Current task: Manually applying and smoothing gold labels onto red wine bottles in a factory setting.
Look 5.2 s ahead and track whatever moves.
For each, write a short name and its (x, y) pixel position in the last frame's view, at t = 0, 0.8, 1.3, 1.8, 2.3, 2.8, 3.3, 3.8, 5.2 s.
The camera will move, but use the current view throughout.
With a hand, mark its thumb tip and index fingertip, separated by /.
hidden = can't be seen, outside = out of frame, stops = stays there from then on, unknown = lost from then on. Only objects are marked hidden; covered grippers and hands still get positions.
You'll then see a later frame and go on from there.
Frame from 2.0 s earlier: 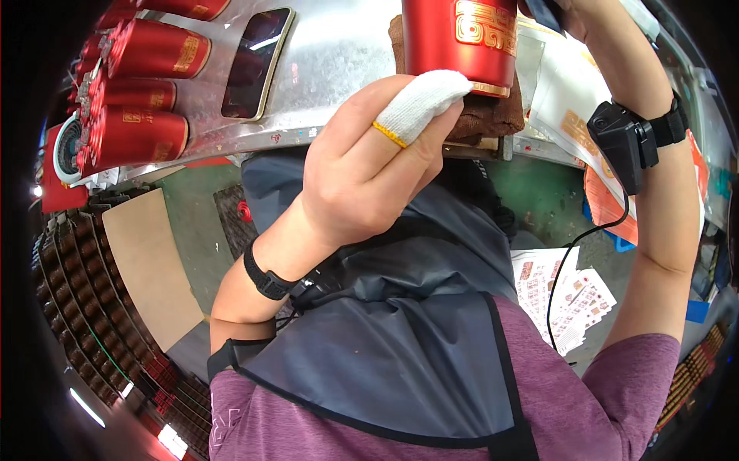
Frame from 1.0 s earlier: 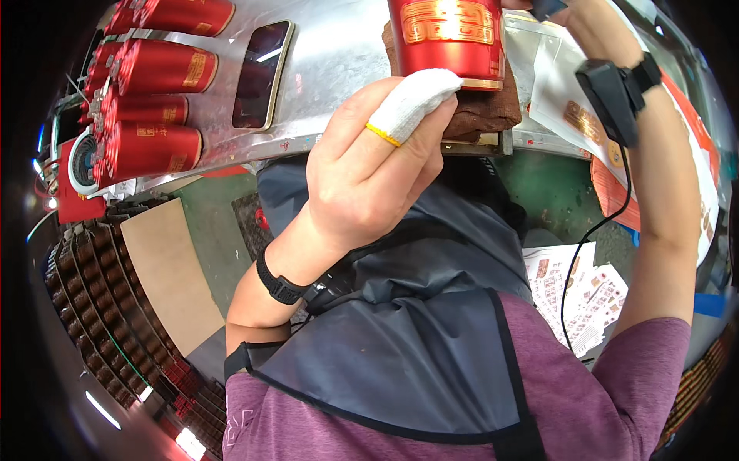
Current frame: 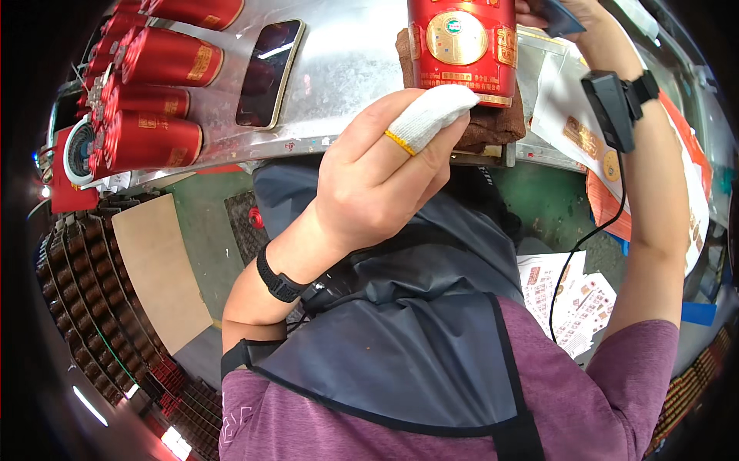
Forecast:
red bottle with gold labels: (462, 40) (462, 44) (456, 45) (455, 43) (444, 42) (460, 34) stops
dark blue scraper card: (559, 17) (546, 19) (540, 29) (516, 28) (523, 21) (549, 22) (537, 24) (540, 28) (537, 30)
left hand: (422, 135)/(459, 113) (426, 133)/(467, 114) (402, 140)/(434, 112) (414, 142)/(449, 115) (409, 138)/(443, 110) (411, 137)/(451, 114) (410, 138)/(444, 110) (416, 136)/(451, 110) (391, 145)/(419, 113)

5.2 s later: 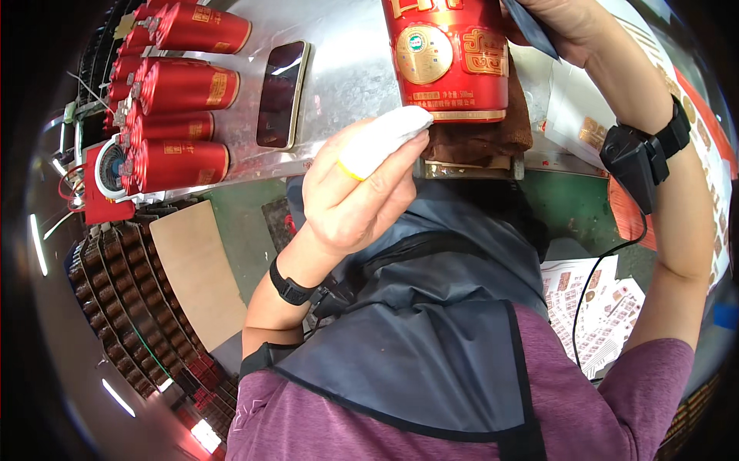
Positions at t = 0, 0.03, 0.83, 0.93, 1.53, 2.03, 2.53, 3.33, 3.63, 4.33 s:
red bottle with gold labels: (447, 46) (446, 47) (457, 42) (448, 42) (444, 35) (457, 27) (446, 19) (468, 33) (464, 26) (468, 17)
dark blue scraper card: (530, 28) (529, 28) (550, 23) (529, 18) (527, 14) (611, 88) (609, 103) (581, 76) (532, 78) (543, 95)
left hand: (397, 164)/(417, 132) (398, 165)/(418, 133) (421, 149)/(447, 128) (418, 148)/(443, 127) (428, 154)/(467, 136) (431, 133)/(383, 39) (475, 138)/(423, 14) (436, 121)/(409, 39) (444, 124)/(413, 34) (463, 117)/(414, 21)
right hand: outside outside outside outside outside (612, 27)/(573, 36) (594, 121)/(600, 72) (565, 86)/(563, 55) (540, 90)/(511, 51) (548, 113)/(524, 74)

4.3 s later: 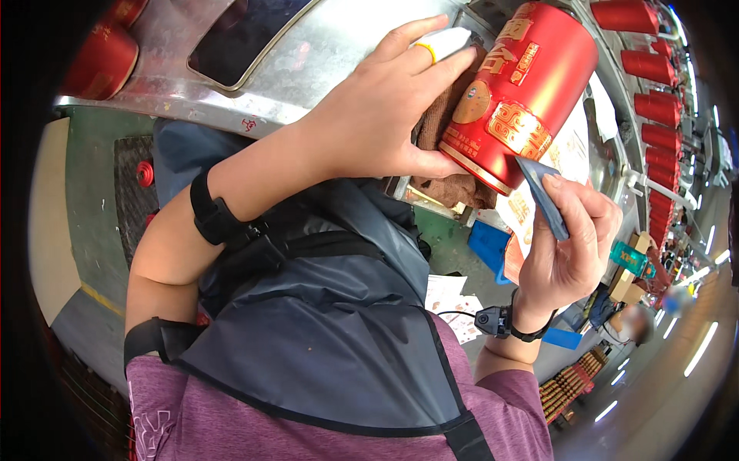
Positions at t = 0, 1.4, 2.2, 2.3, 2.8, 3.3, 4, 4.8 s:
dark blue scraper card: (543, 194) (568, 193) (564, 202) (563, 203) (540, 204) (567, 180) (519, 170) (574, 150)
left hand: (443, 153)/(479, 59) (469, 165)/(500, 65) (463, 163)/(490, 78) (464, 163)/(490, 77) (460, 162)/(491, 76) (468, 163)/(487, 58) (478, 160)/(507, 72) (472, 168)/(509, 75)
right hand: (531, 200)/(548, 180) (551, 192)/(570, 181) (538, 192)/(559, 184) (537, 193)/(558, 184) (524, 203)/(542, 186) (567, 177)/(600, 151) (528, 183)/(525, 157) (554, 137)/(577, 130)

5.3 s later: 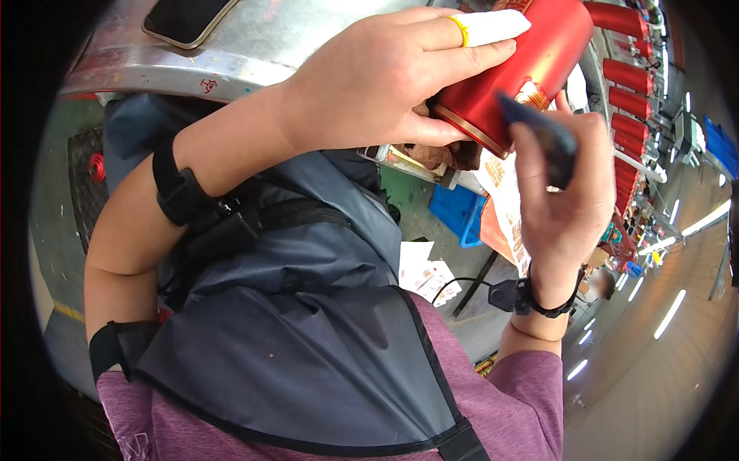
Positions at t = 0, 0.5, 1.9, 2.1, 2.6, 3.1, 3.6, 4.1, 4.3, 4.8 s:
red bottle with gold labels: (520, 67) (530, 65) (513, 65) (509, 73) (510, 70) (511, 67) (509, 69) (508, 78) (499, 75) (506, 84)
dark blue scraper card: (540, 136) (564, 118) (540, 123) (537, 122) (532, 119) (538, 123) (552, 107) (559, 92) (562, 104) (561, 115)
left hand: (463, 130)/(509, 36) (440, 111)/(490, 72) (415, 163)/(452, 160) (403, 160)/(446, 155) (397, 143)/(435, 141) (399, 153)/(435, 144) (401, 149)/(441, 148) (404, 150)/(450, 155) (394, 150)/(447, 149) (401, 144)/(454, 148)
right hand: (511, 128)/(536, 116) (603, 87)/(571, 77) (544, 51)/(546, 90) (554, 54)/(535, 63) (548, 55)/(532, 64) (551, 57)/(533, 54) (576, 55)/(539, 66) (559, 11)/outside (569, 46)/(539, 29) (574, 52)/(540, 16)

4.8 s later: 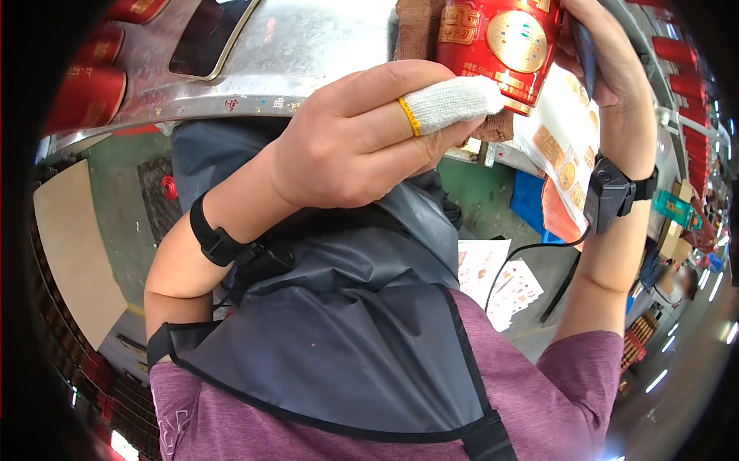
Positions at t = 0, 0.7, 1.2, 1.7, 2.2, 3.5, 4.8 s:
red bottle with gold labels: (503, 35) (519, 19) (510, 16) (519, 15) (515, 17) (524, 22) (515, 16)
dark blue scraper card: (585, 58) (583, 73) (573, 72) (554, 110) (605, 70) (531, 112) (585, 89)
left hand: (420, 125)/(468, 116) (438, 154)/(464, 132) (491, 100)/outside (498, 100)/outside (496, 91)/outside (475, 90)/outside (489, 99)/outside
right hand: outside outside (577, 64)/(574, 20) (564, 116)/(564, 73) (579, 88)/(585, 56) (531, 153)/(528, 99) (568, 106)/(575, 70)

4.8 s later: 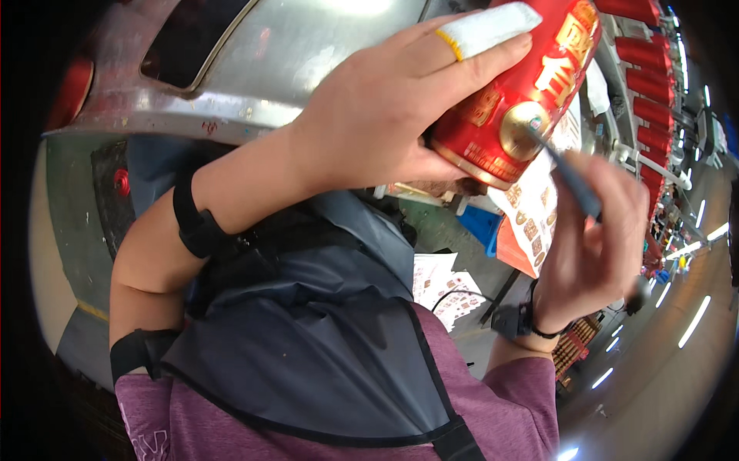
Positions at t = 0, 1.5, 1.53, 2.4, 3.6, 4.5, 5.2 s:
red bottle with gold labels: (522, 86) (520, 85) (520, 85) (514, 83) (507, 72) (510, 69) (513, 79)
dark blue scraper card: (566, 173) (512, 204) (509, 213) (568, 163) (567, 90) (567, 102) (565, 109)
left hand: (471, 154)/(523, 47) (462, 167)/(512, 27) (463, 168)/(515, 28) (408, 144)/(449, 72) (407, 202)/(449, 192) (438, 207)/(461, 199) (408, 217)/(440, 201)
right hand: (545, 180)/(563, 159) (509, 214)/(520, 194) (503, 223)/(511, 203) (596, 113)/(545, 110) (586, 36)/(548, 41) (569, 22)/(529, 27) (575, 49)/(524, 35)

